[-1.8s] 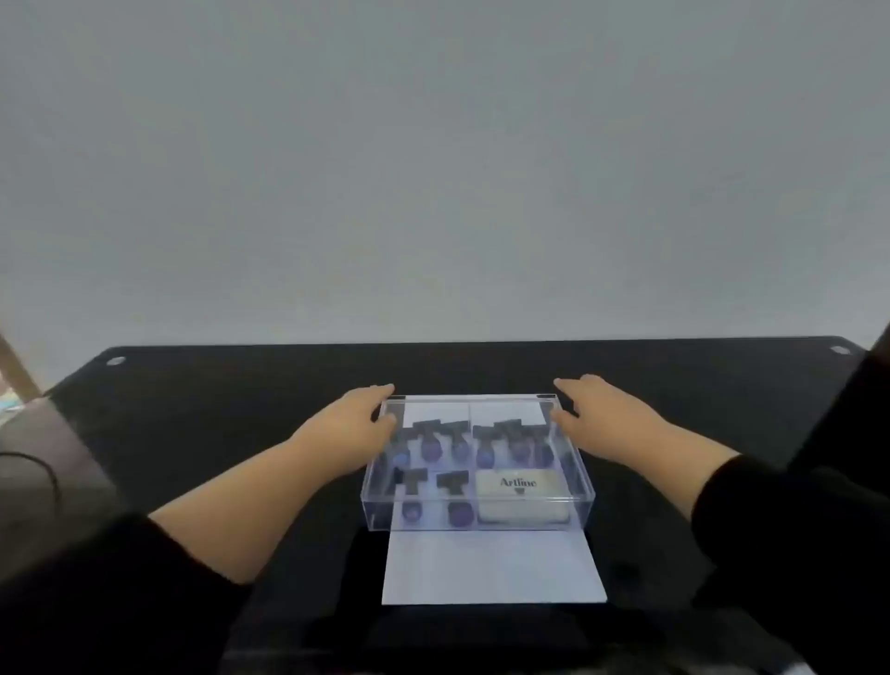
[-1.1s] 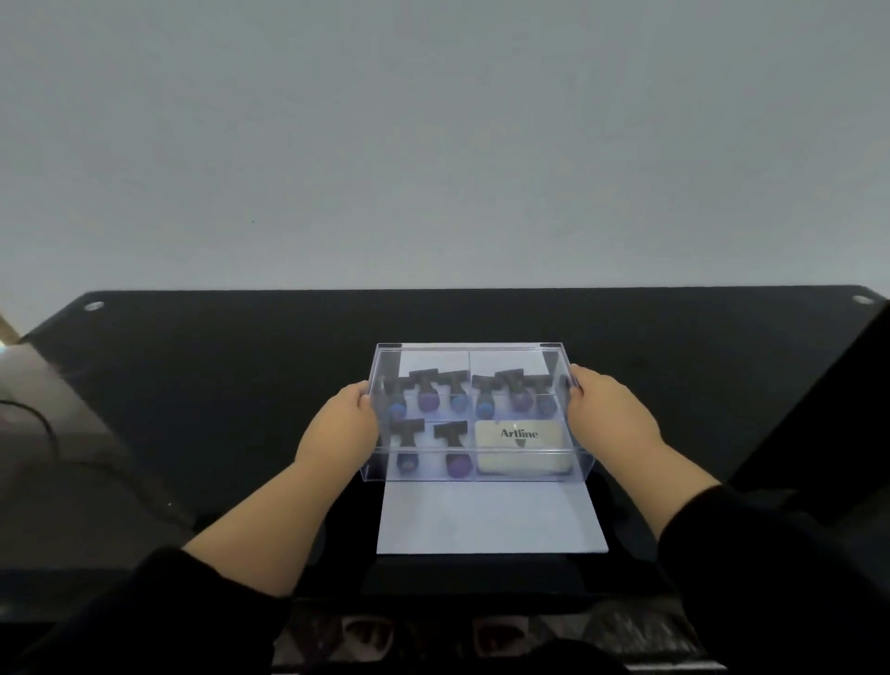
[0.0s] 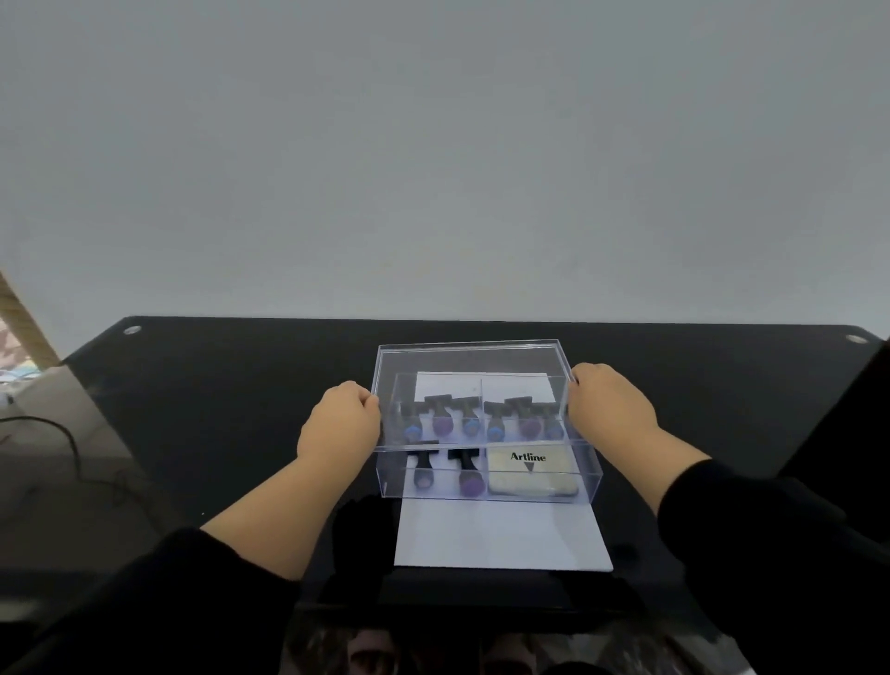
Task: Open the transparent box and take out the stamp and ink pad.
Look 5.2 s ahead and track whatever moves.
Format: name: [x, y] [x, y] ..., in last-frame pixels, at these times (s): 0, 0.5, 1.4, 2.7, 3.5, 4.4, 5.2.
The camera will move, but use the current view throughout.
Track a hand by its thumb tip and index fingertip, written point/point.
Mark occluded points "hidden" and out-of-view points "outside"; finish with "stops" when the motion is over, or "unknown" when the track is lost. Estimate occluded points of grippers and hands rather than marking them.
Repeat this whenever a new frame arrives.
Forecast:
clear plastic lid: [473, 392] [372, 397] [259, 448] stops
Artline ink pad: [531, 469] [531, 469] [531, 469] [531, 469] [531, 469] [530, 466] [522, 451]
left hand: [364, 394]/[368, 409] [264, 432]/[270, 440] [137, 494]/[137, 490] [267, 442]/[266, 414] [482, 438]/[475, 396] [482, 443]/[478, 405] [479, 443]/[478, 407]
right hand: [576, 394]/[573, 389] [470, 353]/[466, 356] [347, 414]/[349, 422] [365, 391]/[367, 401] [535, 438]/[547, 449] [551, 439]/[541, 436] [550, 419]/[544, 412]

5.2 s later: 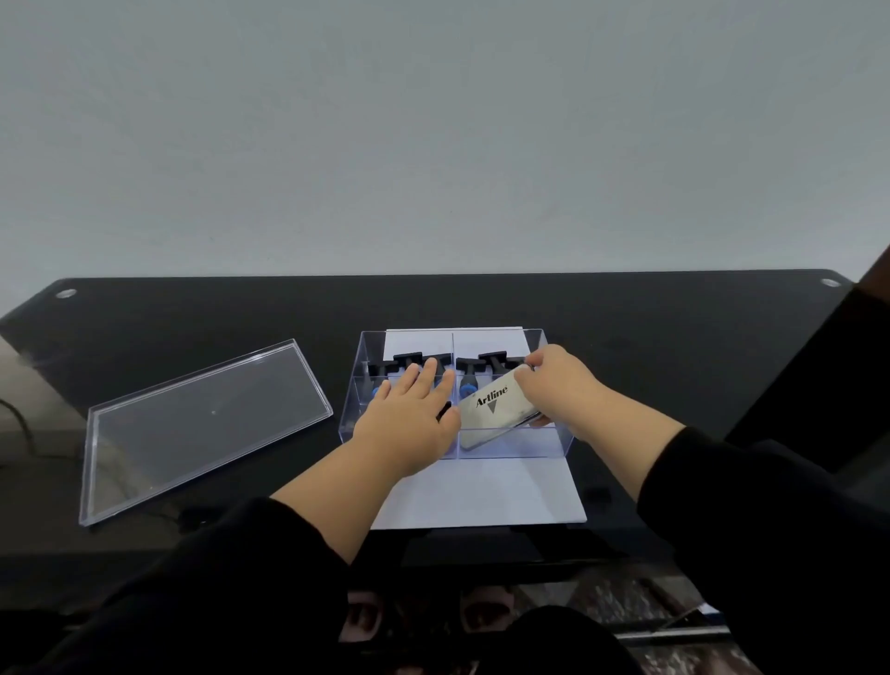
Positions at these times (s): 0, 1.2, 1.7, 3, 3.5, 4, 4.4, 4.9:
Artline ink pad: [498, 406] [619, 423] [617, 434] [617, 440] [656, 436] stops
left hand: [452, 400]/[450, 363] [543, 391]/[541, 357] [542, 393]/[540, 358] [539, 391]/[535, 357] [387, 392]/[398, 346] [350, 402]/[361, 348] [356, 404]/[364, 355] [356, 411]/[363, 363]
right hand: [526, 372]/[519, 366] [680, 410]/[677, 403] [627, 426]/[661, 398] [614, 400]/[634, 366] [560, 388]/[552, 378] [570, 385]/[559, 369] [566, 391]/[558, 368] [567, 400]/[558, 376]

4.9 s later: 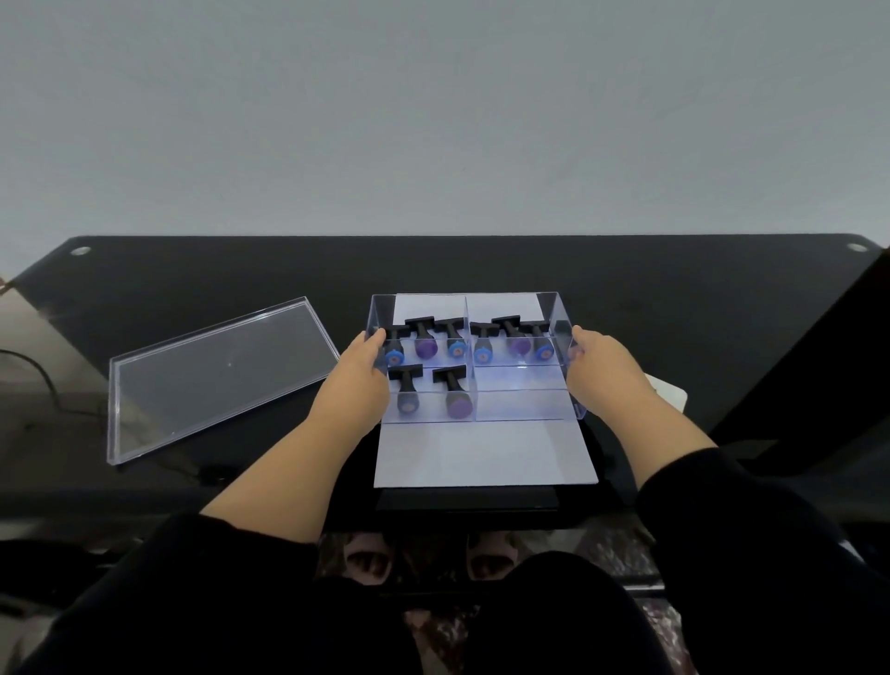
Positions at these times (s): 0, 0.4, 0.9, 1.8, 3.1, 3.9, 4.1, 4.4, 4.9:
transparent compartment box: [471, 356] [470, 362] [471, 365] [464, 269] [462, 260] stops
Artline ink pad: [665, 397] [665, 397] [665, 397] [665, 397] [665, 397] [665, 397] [665, 397] [665, 397] [622, 395]
left hand: [369, 365]/[375, 319] [364, 373]/[375, 325] [364, 382]/[374, 330] [376, 278]/[380, 237] [386, 260]/[386, 231] [498, 275]/[514, 257] [539, 312]/[547, 282] [577, 377]/[574, 320] [590, 396]/[596, 337]
right hand: [578, 357]/[570, 334] [580, 364]/[571, 340] [582, 368]/[573, 342] [551, 273]/[548, 255] [538, 260]/[537, 244] [564, 281]/[558, 270] [601, 322]/[592, 294] [653, 409]/[634, 346] [655, 423]/[632, 359]

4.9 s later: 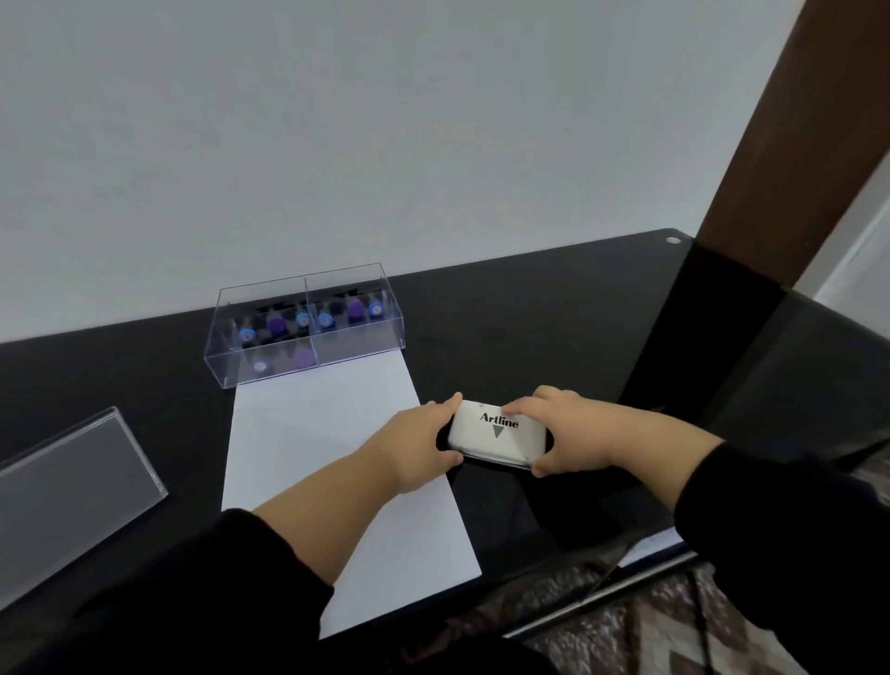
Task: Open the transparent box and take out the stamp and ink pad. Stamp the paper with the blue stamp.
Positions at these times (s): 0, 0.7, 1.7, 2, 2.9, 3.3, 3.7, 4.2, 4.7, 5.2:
Artline ink pad: [498, 434] [471, 389] [471, 388] [471, 387] [469, 376] [469, 377] [468, 376] [457, 378] stops
left hand: [460, 450]/[458, 383] [444, 407]/[430, 351] [445, 406]/[424, 349] [444, 405]/[421, 350] [445, 404]/[423, 348] [445, 403]/[422, 349] [444, 406]/[421, 350] [415, 362]/[407, 323] [320, 302]/[315, 270] [306, 315]/[305, 292]
right hand: [526, 465]/[496, 398] [502, 413]/[478, 365] [496, 398]/[485, 362] [500, 362]/[494, 353] [502, 349]/[498, 349] [504, 348]/[497, 350] [513, 346]/[503, 341] [493, 313]/[479, 301] [380, 278]/[368, 264] [367, 278]/[370, 289]

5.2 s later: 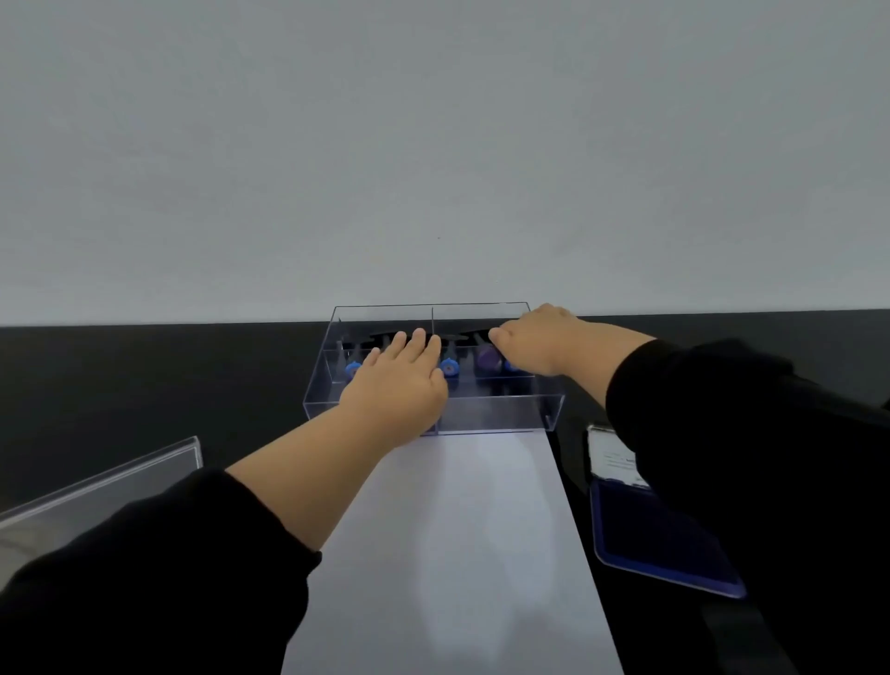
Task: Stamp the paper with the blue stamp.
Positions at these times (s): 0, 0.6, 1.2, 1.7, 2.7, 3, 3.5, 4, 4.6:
blue-topped stamp: hidden hidden [556, 320] [686, 427] [653, 481] [650, 480] [654, 480] [641, 447] [530, 425]
left hand: [432, 362]/[433, 328] [431, 362]/[433, 328] [440, 356]/[430, 326] [458, 484]/[450, 434] [455, 488]/[440, 432] [454, 490]/[440, 434] [452, 489]/[430, 431] [442, 506]/[430, 439] [444, 506]/[431, 440]
right hand: [514, 324]/[513, 337] [487, 326]/[506, 342] [545, 309]/[539, 317] [664, 415]/[659, 379] [634, 473]/[650, 471] [636, 475]/[646, 463] [643, 475]/[656, 466] [618, 445]/[638, 428] [516, 424]/[526, 400]

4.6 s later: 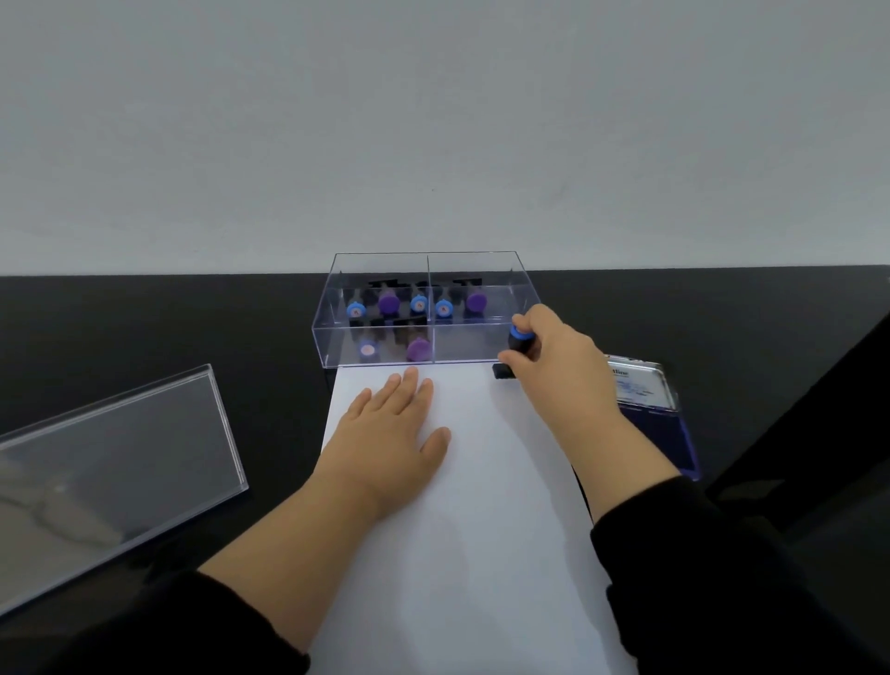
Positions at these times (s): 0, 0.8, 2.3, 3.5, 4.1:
blue-topped stamp: [519, 347] [517, 347] [588, 315] [595, 325] [631, 380]
right hand: [506, 346]/[515, 326] [506, 346]/[513, 326] [574, 298]/[603, 281] [579, 317]/[606, 296] [617, 382]/[624, 354]

